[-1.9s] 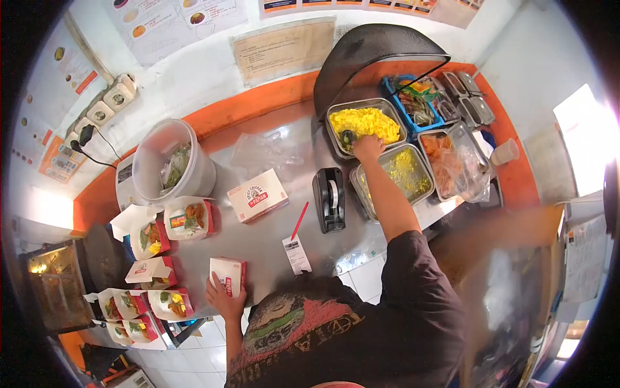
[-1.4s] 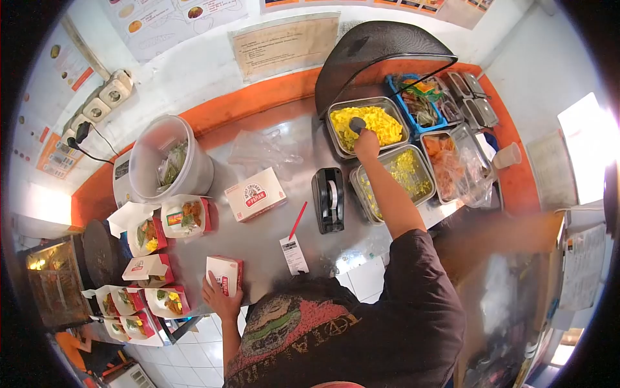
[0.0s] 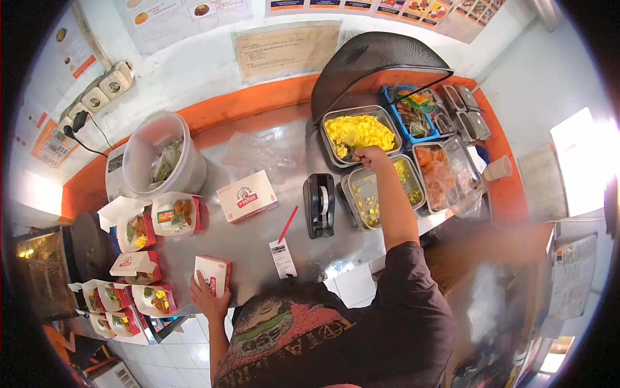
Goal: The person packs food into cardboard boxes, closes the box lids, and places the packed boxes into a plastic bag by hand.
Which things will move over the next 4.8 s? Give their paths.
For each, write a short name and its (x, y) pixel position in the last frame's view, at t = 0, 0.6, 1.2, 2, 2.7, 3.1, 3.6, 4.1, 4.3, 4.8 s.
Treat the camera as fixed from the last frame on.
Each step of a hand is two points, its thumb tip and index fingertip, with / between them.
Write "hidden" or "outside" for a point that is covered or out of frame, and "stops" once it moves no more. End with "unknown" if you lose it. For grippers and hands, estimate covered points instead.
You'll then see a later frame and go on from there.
white and red cardboard meal box: (212, 275) (214, 275) (210, 274) (211, 274) (212, 273) (212, 275) (232, 239) (241, 199) stops
white and red cardboard meal box: (154, 300) (154, 300) (154, 300) (154, 300) (154, 300) (154, 300) (154, 300) (154, 300) (152, 294) (195, 275)
dark serving spoon: (348, 153) (327, 137) (192, 206) (222, 185) (346, 149) stops
left hand: (225, 290)/(197, 272) (224, 290)/(195, 272) (219, 292)/(192, 276) (219, 293)/(192, 275) (224, 292)/(193, 274) (228, 295)/(193, 276) (232, 264)/(206, 237) (209, 257)/(193, 242) (138, 307)/(128, 306) (177, 304)/(175, 301)
right hand: (354, 152)/(356, 154) (343, 141)/(342, 143) (197, 218)/(199, 215) (231, 195)/(230, 194) (361, 161)/(368, 156) (351, 204)/(352, 201) (343, 215)/(344, 211) (336, 228)/(338, 223) (307, 229)/(307, 223) (232, 263)/(226, 257)

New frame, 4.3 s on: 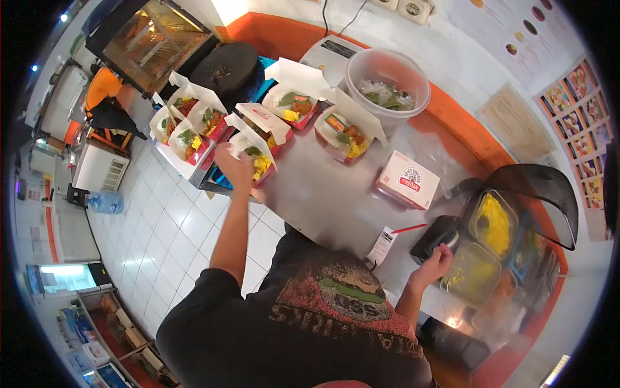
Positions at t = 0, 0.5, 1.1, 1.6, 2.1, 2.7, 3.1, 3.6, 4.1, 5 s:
white and red cardboard meal box: (252, 157) (295, 182) (328, 208) (330, 212) (330, 214) (330, 214) (329, 214) (340, 208) (339, 209) (383, 221)
left hand: (240, 153)/(231, 144) (265, 186)/(264, 182) (294, 216)/(295, 210) (303, 213)/(299, 215) (306, 225)/(306, 204) (312, 230)/(311, 209) (311, 235)/(315, 216) (334, 229)/(345, 201) (337, 230)/(347, 203) (385, 236)/(392, 191)
right hand: (438, 249)/(442, 245) (374, 215)/(374, 207) (361, 217)/(365, 213) (353, 218)/(363, 219) (353, 229)/(363, 210) (349, 237)/(356, 219) (352, 237)/(352, 226) (438, 256)/(444, 257) (426, 267)/(426, 270) (391, 230)/(405, 235)

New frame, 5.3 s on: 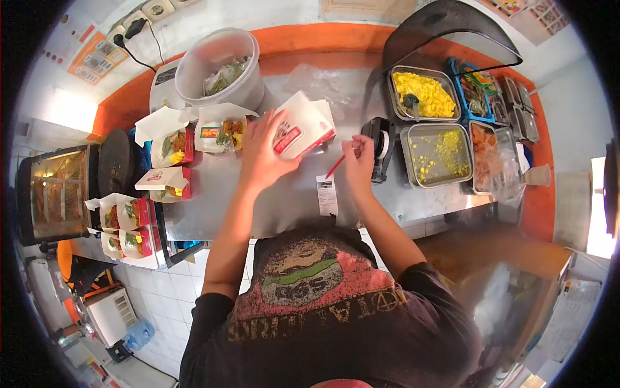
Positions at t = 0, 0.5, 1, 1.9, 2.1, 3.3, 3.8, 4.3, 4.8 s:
white and red cardboard meal box: (299, 127) (296, 120) (307, 112) stops
white and red cardboard meal box: (223, 132) (223, 132) (223, 132) (223, 132) (223, 134) (257, 188) (261, 193) (265, 199) (265, 202)
left hand: (295, 157)/(279, 111) (274, 130)/(271, 124) (241, 142)/(235, 135) (201, 143)/(190, 141) (213, 159)/(207, 154) (233, 209)/(225, 208) (231, 219)/(226, 216) (246, 227)/(230, 211) (259, 233)/(249, 218)
right hand: (343, 143)/(352, 140) (328, 119)/(326, 113) (357, 127)/(355, 123) (310, 178)/(309, 172) (312, 178)/(311, 172) (271, 181)/(273, 178) (274, 191)/(281, 187) (287, 216)/(275, 187) (290, 211)/(276, 195)

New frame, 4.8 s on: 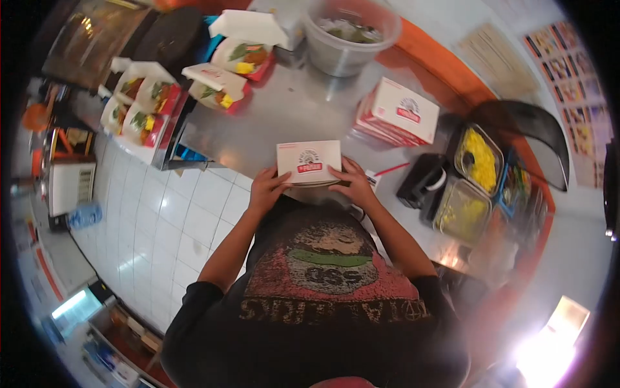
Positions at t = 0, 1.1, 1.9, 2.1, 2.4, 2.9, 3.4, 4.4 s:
white and red cardboard meal box: (309, 163) (321, 161) (358, 157) (357, 167) (412, 126) (412, 107) stops
white and red cardboard meal box: (218, 88) (218, 88) (218, 88) (218, 88) (218, 88) (218, 88) (217, 87) (304, 164)
left hand: (290, 189)/(290, 170) (315, 185)/(326, 150) (352, 185)/(358, 137) (354, 185)/(353, 131) (406, 156)/(427, 102) (382, 110)/(391, 73) (193, 86)/(188, 78) (269, 162)/(266, 152)
right hand: (334, 187)/(332, 165) (423, 210)/(424, 212) (355, 177)/(368, 181) (362, 178)/(377, 186) (386, 188)/(392, 195) (395, 193)/(398, 191) (373, 181)/(375, 179) (341, 167)/(345, 156)

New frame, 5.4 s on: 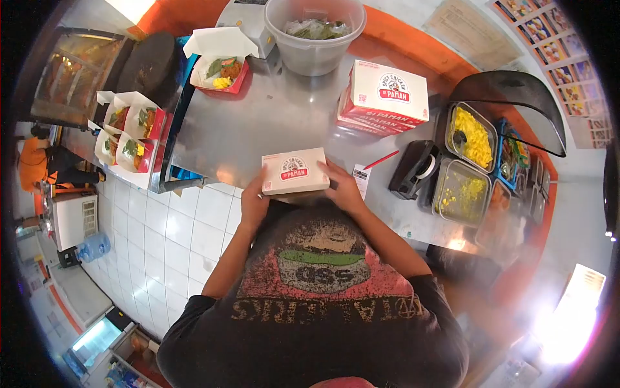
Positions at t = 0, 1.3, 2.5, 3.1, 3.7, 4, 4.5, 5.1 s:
white and red cardboard meal box: (294, 172) (309, 167) (316, 157) (312, 157) (404, 83) (400, 79) (407, 80) (397, 75)
left hand: (271, 189)/(266, 168) (303, 192)/(307, 157) (313, 182)/(301, 140) (313, 174)/(287, 132) (392, 101)/(417, 60) (342, 43)/(338, 34) (368, 72)/(369, 54) (340, 89)/(326, 65)
right hand: (322, 186)/(320, 161) (420, 188)/(428, 189) (376, 192)/(377, 187) (321, 168)/(339, 165) (400, 167)/(406, 166) (425, 150)/(428, 147) (446, 116)/(430, 98) (443, 130)/(432, 108)

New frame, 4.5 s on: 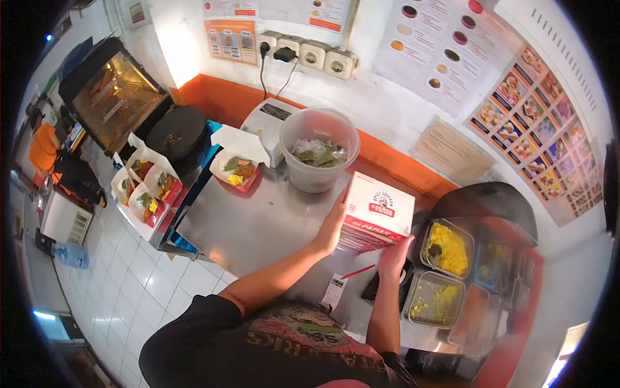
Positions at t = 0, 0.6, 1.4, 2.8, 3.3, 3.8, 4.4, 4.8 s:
white and red cardboard meal box: (236, 164) (236, 164) (236, 164) (259, 218) (258, 225) (253, 227) (246, 230) (251, 228)
left hand: (344, 206)/(351, 187) (323, 215)/(318, 192) (210, 237)/(207, 224) (222, 198)/(223, 190) (222, 221)/(221, 217) (220, 223)/(217, 219) (217, 239)/(218, 215) (222, 240)/(224, 219)
right hand: (412, 236)/(401, 221) (406, 248)/(400, 230) (251, 192)/(256, 189) (282, 213)/(290, 204) (270, 231)/(274, 231) (263, 234)/(268, 235) (252, 255)/(260, 229) (254, 249)/(264, 229)

